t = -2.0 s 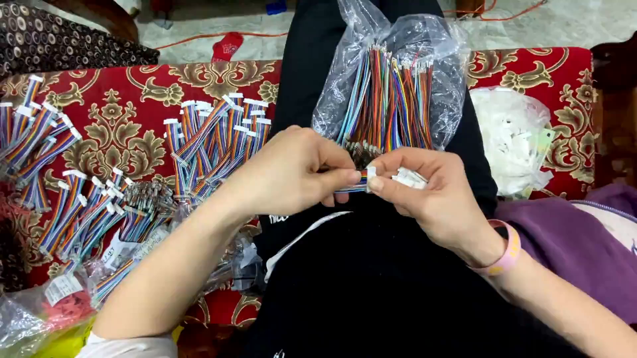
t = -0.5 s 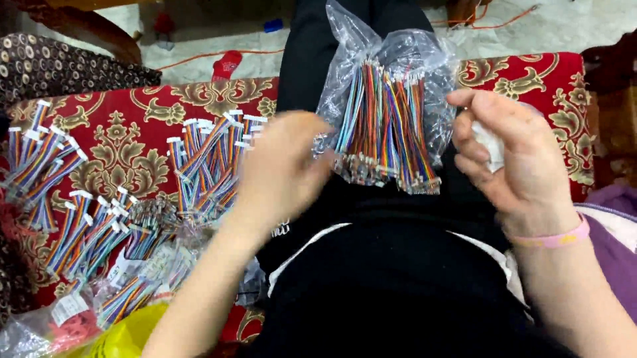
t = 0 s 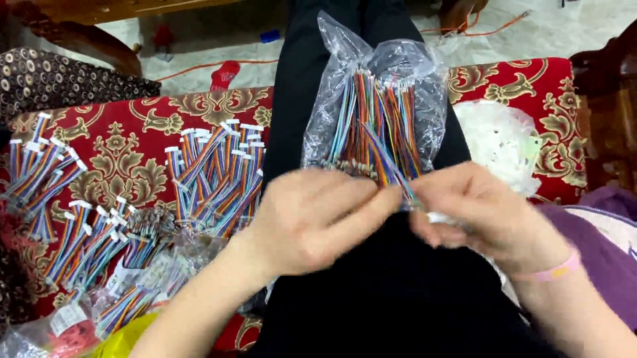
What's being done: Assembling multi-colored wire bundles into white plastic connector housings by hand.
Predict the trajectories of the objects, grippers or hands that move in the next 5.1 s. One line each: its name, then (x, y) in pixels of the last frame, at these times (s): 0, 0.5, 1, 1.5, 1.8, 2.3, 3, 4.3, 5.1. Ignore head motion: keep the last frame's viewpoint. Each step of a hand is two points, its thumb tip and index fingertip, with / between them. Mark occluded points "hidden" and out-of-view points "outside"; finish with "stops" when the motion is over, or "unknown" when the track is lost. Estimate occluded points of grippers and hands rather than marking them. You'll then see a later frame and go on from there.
rainbow wire bundle: (388, 165) (344, 122) (343, 132) (332, 199) (330, 213) stops
handful of white connector housings: (440, 218) (408, 200) (402, 204) (406, 198) (409, 195) (414, 188) (414, 190) hidden hidden
left hand: (380, 204)/(395, 190) (375, 192)/(385, 175) (360, 155)/(375, 155) (369, 163)/(376, 174) (375, 186)/(361, 203) (370, 185)/(376, 193) (366, 186)/(372, 193) (362, 183)/(367, 194) (360, 178)/(368, 186)
right hand: (422, 192)/(405, 228) (375, 201)/(383, 217) (363, 206)/(360, 214) (389, 144)/(403, 184) (383, 149)/(360, 160) (375, 143)/(407, 184) (380, 153)/(367, 165) (374, 144)/(405, 196) (379, 146)/(375, 186)

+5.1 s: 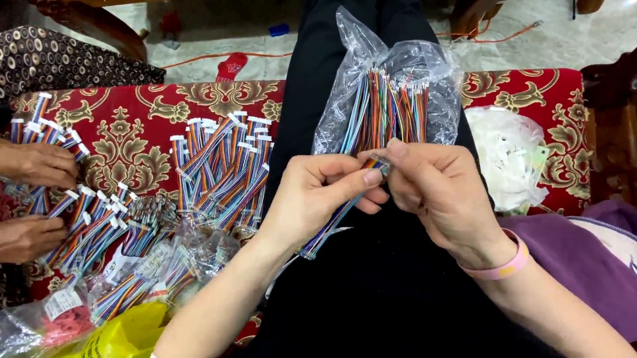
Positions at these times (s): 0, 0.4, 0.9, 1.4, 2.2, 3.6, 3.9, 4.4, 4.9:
rainbow wire bundle: (341, 212) (345, 197) (344, 196) (343, 199) (317, 205) (323, 218) (321, 221) (310, 210) (308, 212)
handful of white connector housings: hidden hidden hidden hidden (396, 181) (399, 200) (401, 201) (415, 195) (414, 196)
white connector housing: hidden hidden hidden hidden hidden (364, 181) (363, 191) (381, 190) (377, 190)
left hand: (376, 177)/(382, 186) (373, 174)/(378, 183) (368, 170)/(374, 184) (372, 173)/(373, 190) (357, 182)/(364, 190) (363, 210)/(370, 216) (361, 219)/(367, 224) (355, 205)/(355, 213) (357, 205)/(352, 217)
right hand: (397, 145)/(390, 186) (393, 153)/(388, 171) (392, 154)/(405, 189) (387, 155)/(391, 183) (384, 152)/(368, 153) (372, 188)/(356, 170) (374, 199)/(362, 191) (385, 191)/(372, 183) (383, 194)/(367, 183)

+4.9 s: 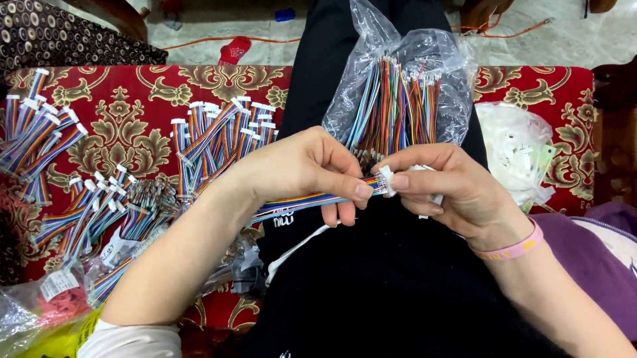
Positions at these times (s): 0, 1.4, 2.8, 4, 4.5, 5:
rainbow wire bundle: (317, 200) (312, 205) (318, 199) (336, 177) (242, 147) hidden
handful of white connector housings: (426, 188) (420, 183) (412, 184) (416, 172) (443, 167) (476, 161)
white connector housing: (387, 180) (380, 186) (375, 183) (379, 169) (267, 110) hidden
left hand: (368, 195)/(361, 206) (368, 201)/(356, 209) (368, 188)/(355, 210) (362, 183)/(333, 191) (264, 124)/(259, 146) (405, 175)/(394, 154)
right hand: (393, 185)/(378, 173) (386, 187)/(375, 177) (376, 184)/(375, 182) (382, 168)/(380, 164) (416, 142)/(413, 144) (464, 108)/(443, 106)

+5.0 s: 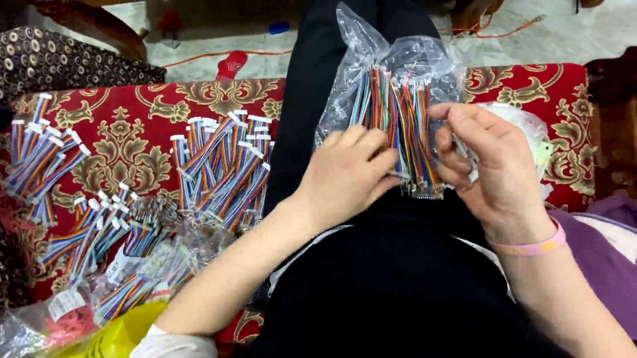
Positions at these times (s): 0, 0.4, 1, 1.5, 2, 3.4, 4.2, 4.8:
rainbow wire bundle: hidden (408, 155) (366, 124) (350, 144) (348, 193) (325, 206) (326, 211) (310, 215)
handful of white connector housings: (468, 165) (436, 187) (419, 201) (411, 211) hidden (403, 176) (402, 179) (400, 197)
white connector housing: hidden hidden hidden hidden hidden hidden (372, 154) (368, 186)
left hand: (399, 181)/(388, 161) (425, 195)/(406, 178) (386, 192)/(398, 180) (355, 139)/(377, 140) (394, 157)/(388, 179) (363, 166)/(375, 172) (373, 183)/(382, 191) (356, 200)/(360, 210)
right hand: (452, 114)/(432, 113) (421, 154)/(425, 203) (380, 203)/(385, 220) (370, 218)/(371, 231) (415, 138)/(388, 143) (393, 150)/(372, 133) (381, 157)/(364, 148) (367, 197)/(356, 191)

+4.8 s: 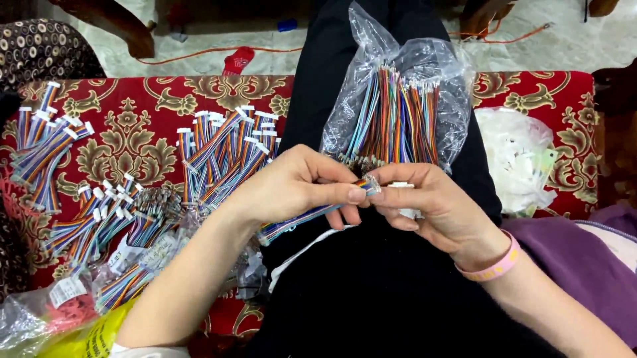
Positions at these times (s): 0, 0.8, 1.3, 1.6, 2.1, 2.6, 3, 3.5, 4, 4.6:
rainbow wire bundle: (315, 211) (300, 214) (301, 214) (301, 215) (303, 211) (304, 213) (307, 214) (305, 215) stops
handful of white connector housings: (404, 197) (409, 205) (411, 205) (411, 204) (417, 203) (425, 209) (414, 205) (414, 197) (410, 190) (407, 193)
white connector housing: (373, 185) (369, 197) (372, 199) (373, 198) (381, 188) (386, 187) (376, 193) (376, 196) (371, 197) (370, 205)
left hand: (362, 197)/(365, 208) (355, 209)/(349, 222) (355, 213)/(350, 223) (352, 215)/(351, 224) (354, 203)/(354, 211) (357, 207)/(355, 217) (363, 209)/(359, 218) (362, 209)/(354, 221) (358, 207)/(350, 219) (355, 213)/(351, 224)
right hand: (372, 196)/(361, 190) (377, 200)/(360, 192) (377, 200)/(362, 193) (378, 200)/(365, 193) (386, 191)/(376, 181) (392, 190)/(385, 184) (383, 195)/(374, 192) (381, 197)/(374, 191) (375, 196)/(372, 190) (376, 205)/(366, 201)

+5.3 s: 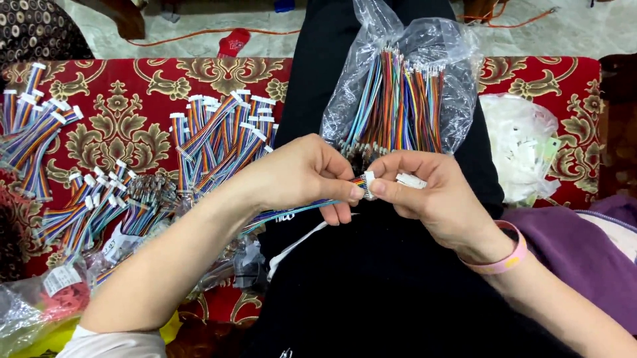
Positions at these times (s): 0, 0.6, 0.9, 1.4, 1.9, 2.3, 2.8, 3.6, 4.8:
rainbow wire bundle: (304, 205) (312, 198) (307, 199) (326, 187) (350, 171) (346, 170) (347, 168) (349, 174) hidden
handful of white connector housings: (410, 181) (413, 176) (407, 184) (409, 183) (430, 166) (428, 164) (424, 167) (426, 173) hidden
white connector housing: (369, 184) (373, 175) (367, 187) (373, 182) (391, 163) (390, 163) (388, 167) (388, 174) hidden
left hand: (362, 197)/(355, 207) (370, 185)/(357, 199) (355, 194)/(346, 214) (368, 191)/(356, 209) (375, 170)/(356, 186) (381, 168)/(367, 187) (374, 156)/(351, 174) (371, 159)/(353, 170) (437, 188)/(436, 168)
right hand: (371, 184)/(371, 182) (376, 175)/(372, 172) (367, 187)/(368, 188) (369, 183)/(370, 185) (393, 164)/(389, 160) (391, 161)/(388, 159) (386, 164)/(388, 168) (387, 171)/(384, 173) (459, 167)/(464, 184)

